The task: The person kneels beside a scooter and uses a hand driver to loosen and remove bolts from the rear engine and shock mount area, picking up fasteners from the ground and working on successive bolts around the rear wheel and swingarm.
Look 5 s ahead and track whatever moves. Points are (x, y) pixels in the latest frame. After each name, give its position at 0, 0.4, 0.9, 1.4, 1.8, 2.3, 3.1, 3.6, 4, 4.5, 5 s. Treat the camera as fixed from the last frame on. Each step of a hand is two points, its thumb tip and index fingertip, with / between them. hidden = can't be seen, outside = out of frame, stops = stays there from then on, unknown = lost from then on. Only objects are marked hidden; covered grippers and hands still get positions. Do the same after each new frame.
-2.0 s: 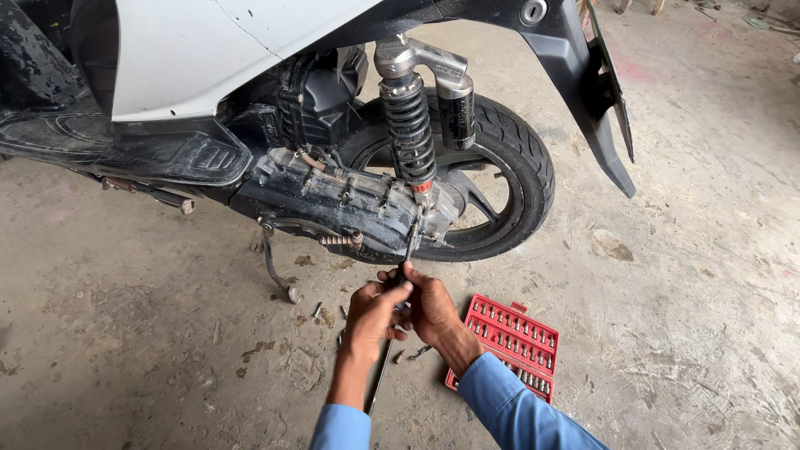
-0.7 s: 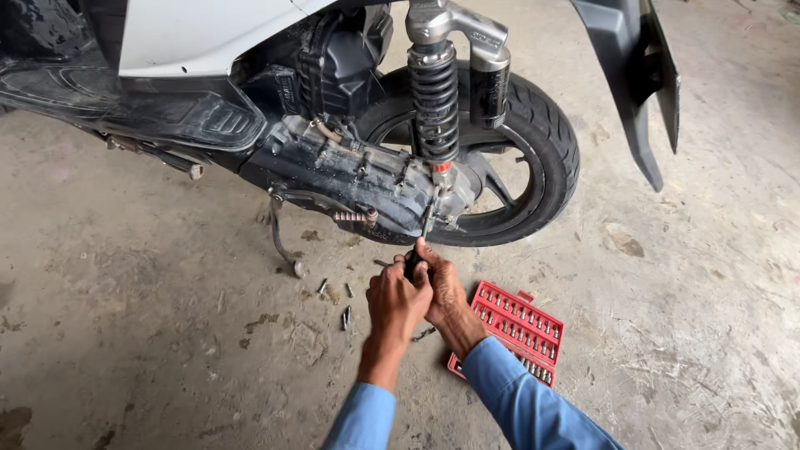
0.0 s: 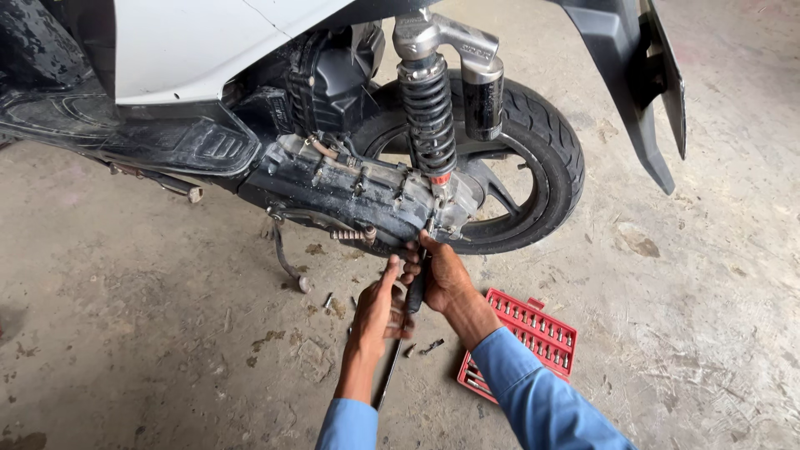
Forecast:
black-handled socket driver: (419, 273) (417, 272) (422, 278) (424, 281) (424, 277) (412, 303) (400, 313) (398, 324) (407, 301) (395, 273) (390, 268)
silver bolt: (354, 328) (354, 328) (354, 328) (354, 328) (347, 341) (361, 270) (368, 253) (378, 251) (405, 230) (397, 208) (397, 203)
left hand: (393, 257)/(404, 291) (383, 263)/(404, 274) (351, 323)/(344, 327) (361, 334)/(347, 332) (356, 339)/(346, 343) (365, 267)/(367, 263) (369, 261)/(373, 260) (378, 260)/(383, 265) (386, 253)/(402, 245) (374, 260)/(388, 264) (376, 270)/(384, 262)
right hand: (424, 231)/(413, 247) (431, 231)/(414, 243) (432, 235)/(415, 248) (435, 239)/(419, 251) (437, 238)/(420, 248) (409, 268)/(396, 281) (392, 280)/(384, 302) (393, 279)/(386, 301) (411, 257)/(398, 278) (400, 233)/(386, 250) (400, 229)/(383, 244)

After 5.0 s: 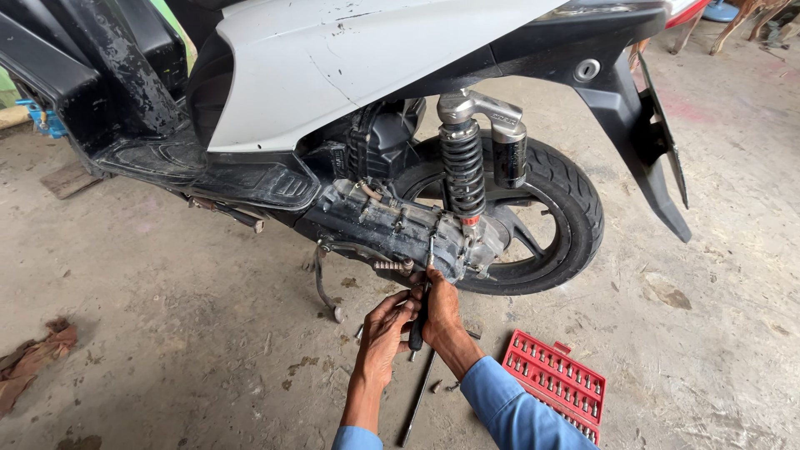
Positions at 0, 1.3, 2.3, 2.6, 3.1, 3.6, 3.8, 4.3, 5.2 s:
black-handled socket driver: (422, 304) (422, 289) (415, 283) (416, 283) (420, 282) (416, 284) (417, 281) (413, 285) (421, 284)
left hand: (411, 303)/(418, 297) outside (419, 304)/(403, 314) (425, 309)/(397, 305) (403, 296)/(424, 319) (424, 309)/(400, 304) (410, 300)/(403, 306) (414, 309)/(403, 311) (406, 301)/(423, 318)
right hand: (433, 268)/(417, 280) (430, 252)/(426, 259) (421, 279)/(415, 292) (418, 281)/(423, 296) (428, 285)/(416, 294) (415, 285)/(418, 296) (420, 286)/(420, 295) (409, 286)/(411, 301) (428, 287)/(401, 293)

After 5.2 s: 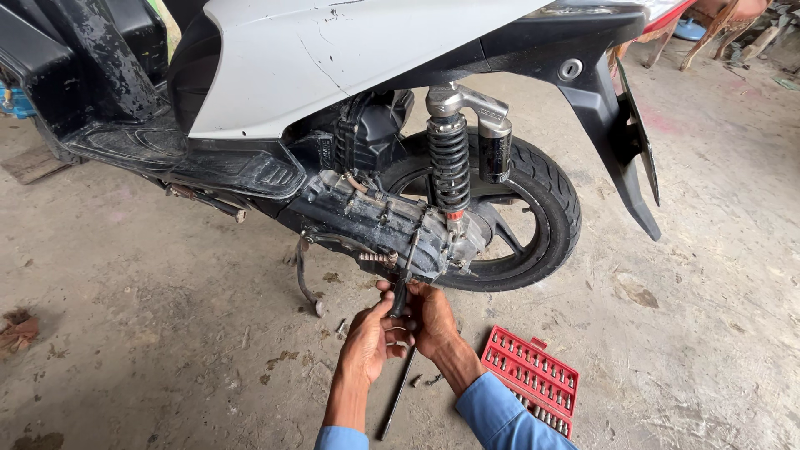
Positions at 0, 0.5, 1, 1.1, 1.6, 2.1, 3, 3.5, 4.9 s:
left hand: (389, 295)/(404, 312) (410, 300)/(388, 302) (397, 298)/(394, 304) (399, 301)/(392, 304) (387, 291)/(398, 300) (400, 305)/(388, 302) (400, 296)/(400, 304) (406, 304)/(386, 300) (391, 295)/(401, 310)
right hand: (411, 281)/(384, 287) (403, 279)/(402, 293) (403, 272)/(396, 291) (395, 279)/(395, 294) (404, 284)/(393, 292) (397, 278)/(392, 296) (414, 276)/(389, 282) (401, 282)/(393, 288) (408, 283)/(381, 285)

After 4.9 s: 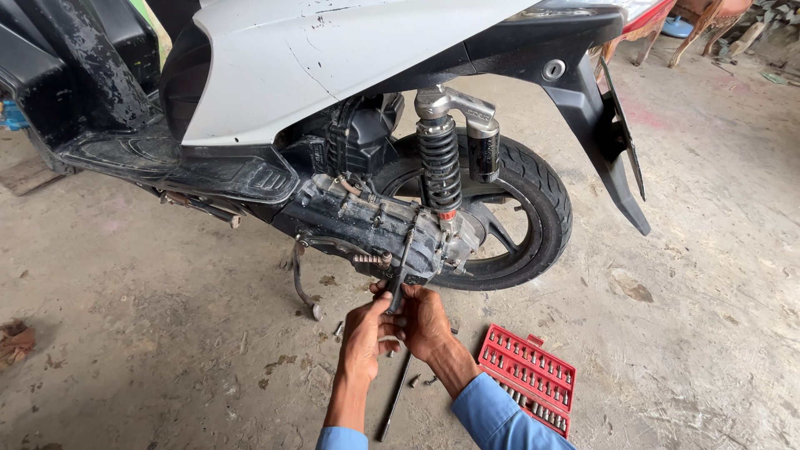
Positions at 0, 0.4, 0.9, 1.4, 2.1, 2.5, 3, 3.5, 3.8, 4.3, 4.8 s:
left hand: (387, 296)/(397, 311) (400, 304)/(385, 303) (384, 292)/(397, 311) (396, 300)/(382, 300) (398, 295)/(397, 301) (404, 301)/(385, 298) (386, 286)/(405, 302) (404, 301)/(386, 300) (384, 289)/(389, 303) (402, 299)/(389, 298) (385, 286)/(394, 308)
right hand: (403, 284)/(376, 286) (389, 284)/(393, 297) (405, 284)/(384, 287) (387, 282)/(391, 295) (403, 274)/(388, 290) (392, 282)/(393, 292) (407, 284)/(387, 286) (392, 280)/(395, 290) (404, 276)/(387, 281) (393, 276)/(390, 292) (399, 276)/(385, 286)

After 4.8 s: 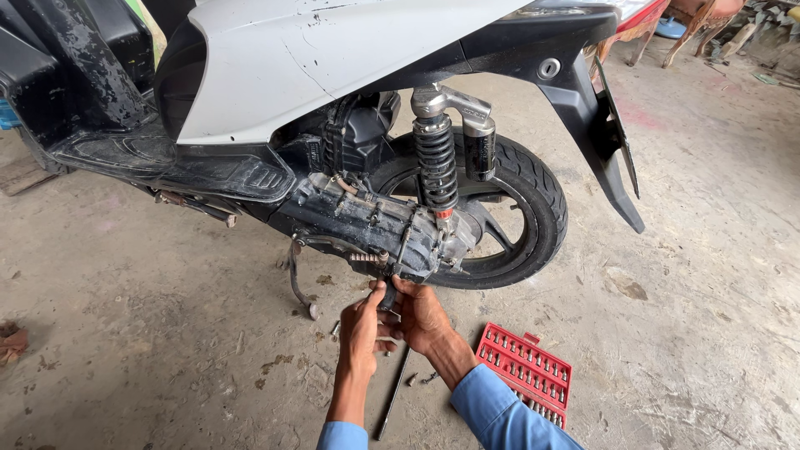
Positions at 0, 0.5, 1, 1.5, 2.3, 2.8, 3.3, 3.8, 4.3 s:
black-handled socket driver: (394, 271) (394, 271) (394, 269) (400, 261) (400, 268) (400, 289) (409, 306) (406, 326) (381, 336)
silver bolt: hidden hidden hidden hidden hidden (360, 370) (363, 369) (363, 330) (363, 283)
left hand: (382, 285)/(391, 307) (390, 289)/(393, 304) (373, 282)/(368, 301) (414, 277)/(389, 275) (377, 270)/(373, 276) (329, 334)/(329, 338) (366, 372)/(357, 349) (364, 333)/(363, 343) (367, 285)/(368, 282)
right hand: (396, 275)/(382, 285) (394, 268)/(388, 288) (391, 259)/(385, 266) (406, 244)/(396, 267) (407, 253)/(401, 256) (405, 273)/(416, 251) (410, 293)/(416, 268) (403, 318)/(408, 291) (381, 336)/(381, 303)

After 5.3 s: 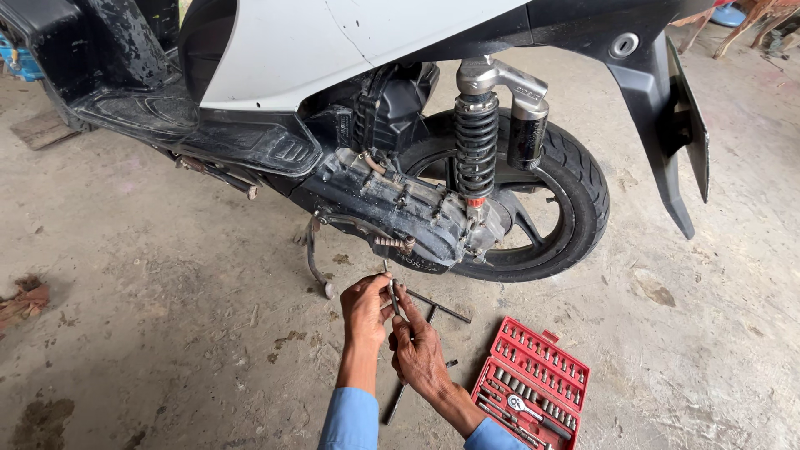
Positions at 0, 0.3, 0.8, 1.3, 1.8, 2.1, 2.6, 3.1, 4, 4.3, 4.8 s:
black-handled socket driver: (398, 319) (401, 328) (429, 326) (423, 331) (407, 317) (404, 301) (395, 297) (396, 296) (396, 305) (392, 297) (385, 299)
silver bolt: (385, 266) (391, 274) (400, 288) (409, 302) (391, 291) (388, 272) hidden hidden hidden hidden hidden
left hand: (389, 269)/(388, 270) (395, 274)/(396, 282) (425, 300)/(423, 295) (407, 309)/(400, 310) (371, 310)/(390, 320) (365, 302)/(378, 302) (362, 304)/(366, 295) (369, 299)/(384, 316) (391, 306)/(382, 307) (392, 309)/(375, 300) (373, 304)/(394, 323)
right hand: (399, 317)/(399, 285) (402, 326)/(407, 289) (431, 325)/(429, 290) (426, 308)/(426, 288) (420, 292)/(415, 286) (425, 282)/(419, 283) (418, 270)/(412, 282) (402, 254)/(398, 274) (397, 287)/(395, 307) (393, 287)/(386, 297) (390, 295)/(369, 301)

